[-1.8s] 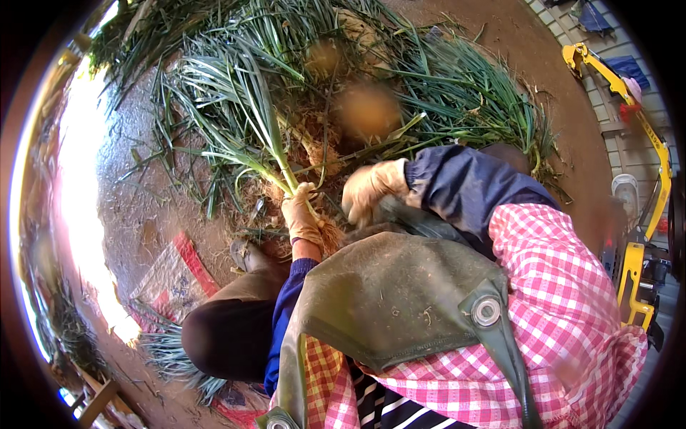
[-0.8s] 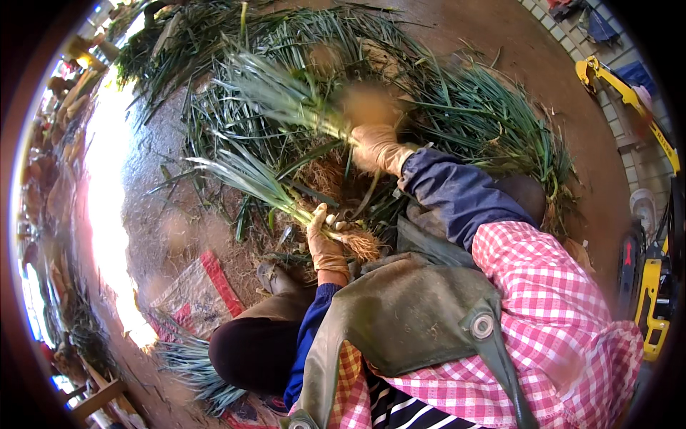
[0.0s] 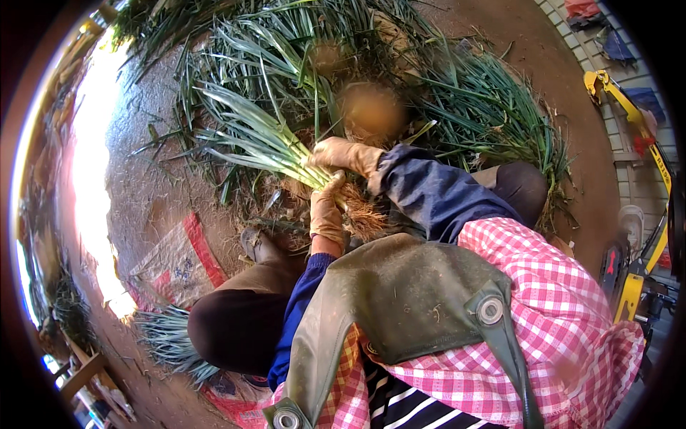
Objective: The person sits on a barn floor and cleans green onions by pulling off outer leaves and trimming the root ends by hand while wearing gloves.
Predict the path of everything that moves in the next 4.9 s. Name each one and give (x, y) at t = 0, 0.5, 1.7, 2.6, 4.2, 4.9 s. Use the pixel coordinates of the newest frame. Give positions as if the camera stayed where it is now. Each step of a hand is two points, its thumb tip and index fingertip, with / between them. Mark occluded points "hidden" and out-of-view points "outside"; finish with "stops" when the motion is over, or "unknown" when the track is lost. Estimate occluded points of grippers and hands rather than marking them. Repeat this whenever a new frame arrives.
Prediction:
bunch of green onions: (295, 166) (277, 178) (295, 170) (290, 181) (298, 181) (288, 168)
green onion with roots: (305, 75) (288, 87) hidden hidden hidden hidden
left hand: (330, 176)/(332, 175) (314, 175)/(318, 168) (323, 184)/(330, 172) (320, 183)/(326, 181) (327, 182)/(333, 177) (323, 181)/(333, 170)
right hand: (303, 165)/(312, 163) (325, 106)/(333, 111) (314, 160)/(310, 165) (398, 149)/(397, 155) (342, 205)/(341, 199) (284, 153)/(291, 158)

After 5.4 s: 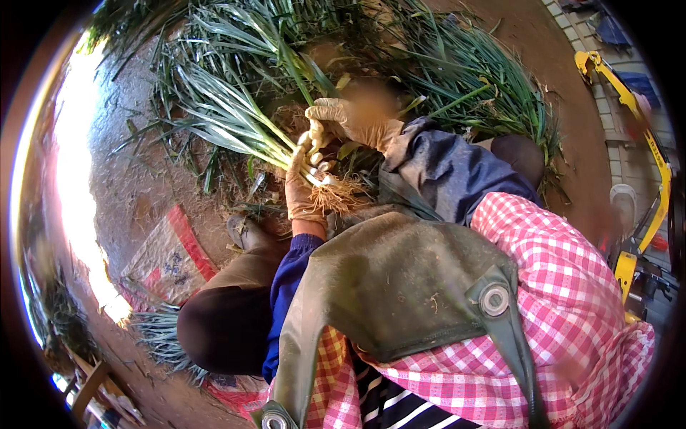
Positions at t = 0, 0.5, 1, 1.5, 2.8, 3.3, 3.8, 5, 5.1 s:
bunch of green onions: (273, 148) (257, 147) (249, 156) (250, 143) (253, 132) (255, 149) (268, 124) (271, 150) (281, 141)
green onion with roots: (315, 77) (315, 77) (315, 77) (315, 77) (315, 77) (315, 77) (307, 51) (276, 111) (287, 104)
left hand: (300, 151)/(307, 141) (283, 151)/(286, 146) (282, 149)/(286, 145) (273, 134)/(284, 129) (277, 124)/(283, 116) (275, 144)/(276, 134) (313, 147)/(314, 137) (315, 147)/(321, 144) (316, 146)/(321, 142)
right hand: (311, 108)/(313, 121) (411, 82)/(407, 92) (367, 118)/(359, 128) (349, 143)/(338, 163) (346, 150)/(343, 137) (389, 171)/(387, 158) (314, 88)/(326, 68) (371, 97)/(371, 83) (318, 112)/(322, 117)

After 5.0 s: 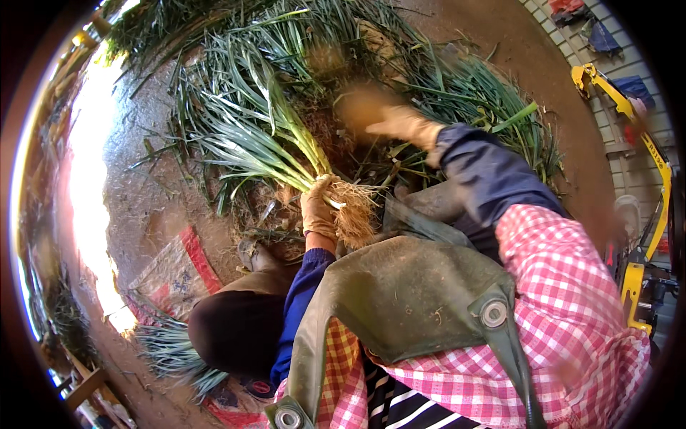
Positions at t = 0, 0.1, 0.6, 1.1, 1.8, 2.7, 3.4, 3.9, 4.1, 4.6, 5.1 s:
bunch of green onions: (292, 172) (302, 164) (297, 160) (300, 167) (299, 163) (300, 165) (305, 163) stops
green onion with roots: (300, 134) (315, 126) (292, 110) (300, 109) (311, 110) (303, 134) (313, 127) (314, 124) (318, 124) (315, 126) (321, 120)
right hand: (388, 126)/(388, 113) (338, 138)/(341, 143) (341, 92)/(346, 74) (300, 141)/(303, 131) (333, 126)/(336, 139) (349, 145)/(363, 146) (348, 168)/(354, 166) (335, 170)/(346, 162) (337, 172)/(340, 166) (373, 164)/(364, 161) (343, 171)/(337, 167)

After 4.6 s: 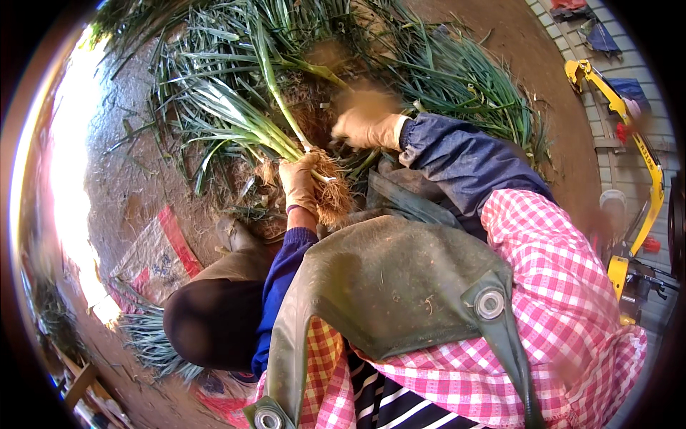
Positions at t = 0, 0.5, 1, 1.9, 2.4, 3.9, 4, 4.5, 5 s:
green onion with roots: (279, 99) (284, 94) (277, 97) (251, 103) (251, 107) hidden hidden hidden hidden
green onion with roots: (319, 71) (319, 71) (319, 71) (309, 67) (283, 96) (265, 107) (261, 119) hidden hidden
right hand: (345, 141)/(336, 139) (314, 149)/(308, 145) (314, 151)/(325, 144) (326, 92)/(334, 81) (294, 107)/(292, 115) (284, 130)/(290, 130) (284, 140)/(293, 132) (247, 88)/(259, 87) (274, 96)/(267, 108)

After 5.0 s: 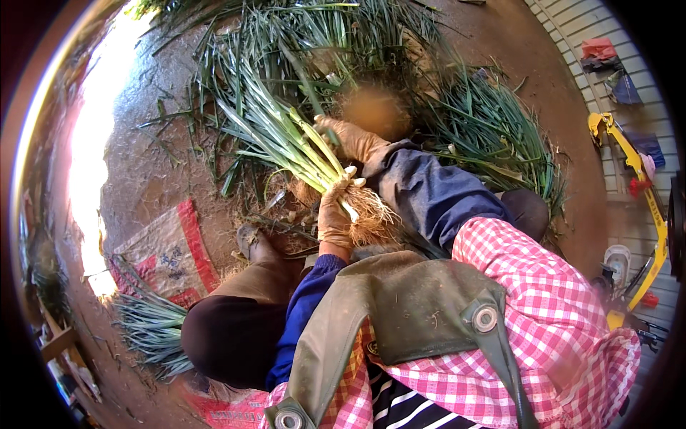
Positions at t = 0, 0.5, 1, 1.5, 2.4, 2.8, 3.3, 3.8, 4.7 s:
bunch of green onions: (311, 161) (305, 166) (304, 168) (300, 170) (296, 168) (309, 162) (305, 161) (305, 158) (313, 159)
left hand: (342, 179)/(349, 170) (343, 182)/(348, 175) (343, 186)/(345, 179) (330, 182)/(335, 172) (325, 168)/(334, 162) (340, 174)/(349, 165) (347, 179)/(348, 175) (346, 181)/(345, 178) (343, 189)/(343, 190)
right hand: (320, 119)/(310, 129) (295, 138)/(294, 142) (292, 146)/(292, 147) (343, 129)/(340, 133) (497, 149)/(500, 148) (376, 163)/(370, 166) (357, 165)/(365, 163) (286, 150)/(283, 146) (317, 159)/(313, 155)

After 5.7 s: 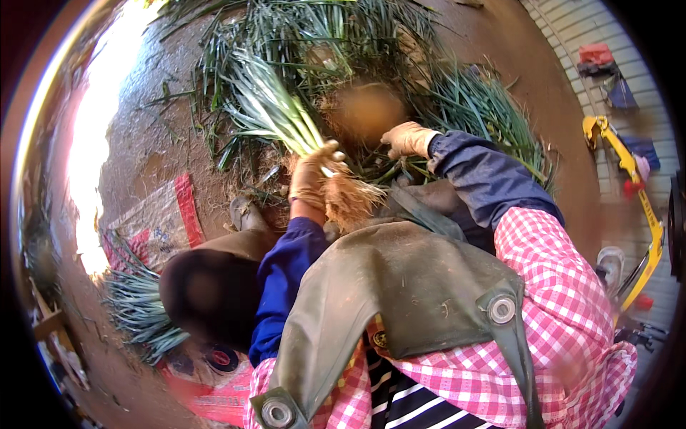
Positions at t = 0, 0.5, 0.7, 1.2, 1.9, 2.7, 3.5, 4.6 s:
bunch of green onions: (300, 133) (122, 127) (176, 129) (224, 125) (289, 136) (398, 81) (424, 85) (376, 58)
left hand: (329, 148)/(329, 145) (195, 159)/(204, 143) (193, 158)/(203, 141) (227, 140)/(241, 127) (299, 135)/(312, 124) (343, 154)/(341, 164) (225, 208)/(248, 212) (232, 78)/(231, 73)
right hand: (385, 153)/(382, 146) (291, 156)/(302, 132) (293, 162)/(300, 142) (258, 149)/(232, 176) (394, 134)/(388, 126) (436, 53)/(406, 40) (465, 55)/(444, 28) (418, 48)/(413, 40)

